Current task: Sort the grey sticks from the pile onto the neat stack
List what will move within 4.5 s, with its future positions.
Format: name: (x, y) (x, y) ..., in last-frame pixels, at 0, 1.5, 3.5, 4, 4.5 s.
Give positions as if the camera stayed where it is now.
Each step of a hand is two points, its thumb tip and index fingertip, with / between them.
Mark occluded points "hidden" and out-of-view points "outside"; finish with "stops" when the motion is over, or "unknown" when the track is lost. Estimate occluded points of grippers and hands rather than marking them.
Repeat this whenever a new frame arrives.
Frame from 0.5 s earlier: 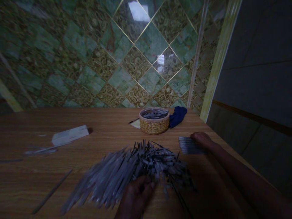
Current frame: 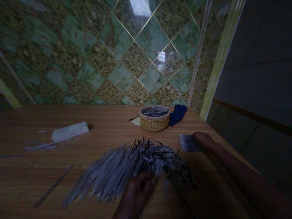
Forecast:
grey sleeve-like stick: hidden hidden (144, 170) (162, 185) (164, 185)
right hand: (198, 141)/(193, 141) (177, 191)/(171, 181) (173, 191)/(171, 194) (189, 155)/(186, 165) (186, 154)/(184, 166)

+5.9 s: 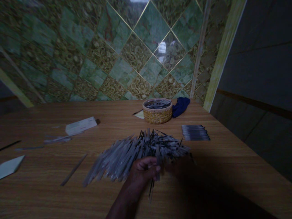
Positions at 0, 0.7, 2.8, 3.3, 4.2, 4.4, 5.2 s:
grey sleeve-like stick: (158, 161) (150, 156) (162, 168) (163, 168) (164, 171) (165, 169) (165, 174)
left hand: (162, 167)/(160, 166) (154, 160)/(154, 159) (165, 177)/(159, 180) (167, 177)/(160, 180) (168, 178)/(167, 179) (169, 180)/(171, 181) (172, 186)/(176, 189)
right hand: (172, 172)/(168, 174) (167, 180)/(165, 183) (165, 184)/(165, 188) (166, 184)/(163, 188) (164, 167)/(169, 171) (166, 167)/(169, 170) (166, 172)/(168, 174)

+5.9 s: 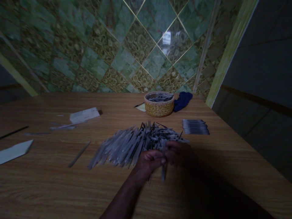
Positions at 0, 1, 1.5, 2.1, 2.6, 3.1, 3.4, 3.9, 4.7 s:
grey sleeve-like stick: (164, 162) (152, 161) (157, 160) (159, 162) (159, 163) (160, 163) (161, 162) (162, 163) (167, 163)
left hand: (165, 160)/(165, 160) (157, 152)/(157, 153) (162, 158)/(161, 159) (164, 161)/(163, 163) (165, 161)/(163, 164) (165, 162)/(164, 164) (165, 163)/(163, 166) (166, 166)/(164, 169) (166, 168)/(164, 173)
right hand: (167, 150)/(166, 151) (173, 152)/(172, 153) (175, 147)/(173, 145) (177, 148)/(173, 148) (178, 148)/(174, 149) (177, 150)/(174, 151) (177, 151)/(174, 153) (179, 156)/(175, 154) (175, 155)/(182, 163)

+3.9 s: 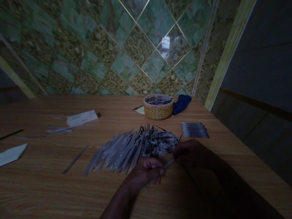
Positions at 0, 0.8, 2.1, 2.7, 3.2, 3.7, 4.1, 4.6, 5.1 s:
grey sleeve-like stick: (162, 169) (167, 168) (169, 171) (166, 171) (167, 168) (166, 166) (175, 155) (182, 146) (188, 139)
left hand: (166, 172)/(163, 176) (166, 174)/(163, 179) (168, 176)/(163, 182) (162, 179)/(160, 185) (163, 173)/(169, 174) (160, 173)/(164, 174) (162, 166)/(162, 173) (172, 171)/(172, 172) (163, 158)/(160, 165)
right hand: (179, 161)/(175, 159) (174, 160)/(183, 169) (178, 161)/(181, 168) (177, 166)/(179, 171) (177, 163)/(177, 163) (176, 162)/(174, 165) (168, 173)/(165, 171) (162, 179)/(157, 170) (197, 140)/(193, 141)

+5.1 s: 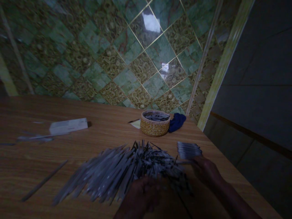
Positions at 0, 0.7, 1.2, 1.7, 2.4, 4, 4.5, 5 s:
grey sleeve-like stick: (186, 162) (192, 161) (195, 164) stops
left hand: (162, 184)/(157, 192) (160, 189)/(155, 198) (147, 189)/(148, 194) (141, 185)/(143, 188) (132, 188)/(136, 189) (124, 184)/(126, 188) (135, 177)/(136, 180) (137, 174)/(134, 179)
right hand: (196, 163)/(192, 164) (197, 163)/(194, 163) (182, 171)/(181, 175) (168, 168)/(167, 169) (162, 175)/(162, 179) (157, 190)/(158, 194) (155, 192)/(156, 195) (162, 173)/(158, 169)

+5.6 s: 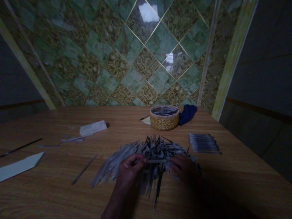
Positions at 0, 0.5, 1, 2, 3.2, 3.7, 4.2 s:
grey sleeve-like stick: (154, 161) (155, 164) (154, 163) (157, 164) (157, 169) (166, 170) (167, 169)
left hand: (146, 160)/(144, 163) (150, 161)/(148, 165) (148, 159)/(143, 161) (154, 158)/(152, 162) (162, 169)/(159, 174) (171, 173)/(177, 182) (171, 174)/(173, 181)
right hand: (172, 164)/(169, 164) (171, 169)/(168, 167) (169, 171)/(166, 171) (171, 170)/(170, 174) (164, 180)/(163, 174) unknown

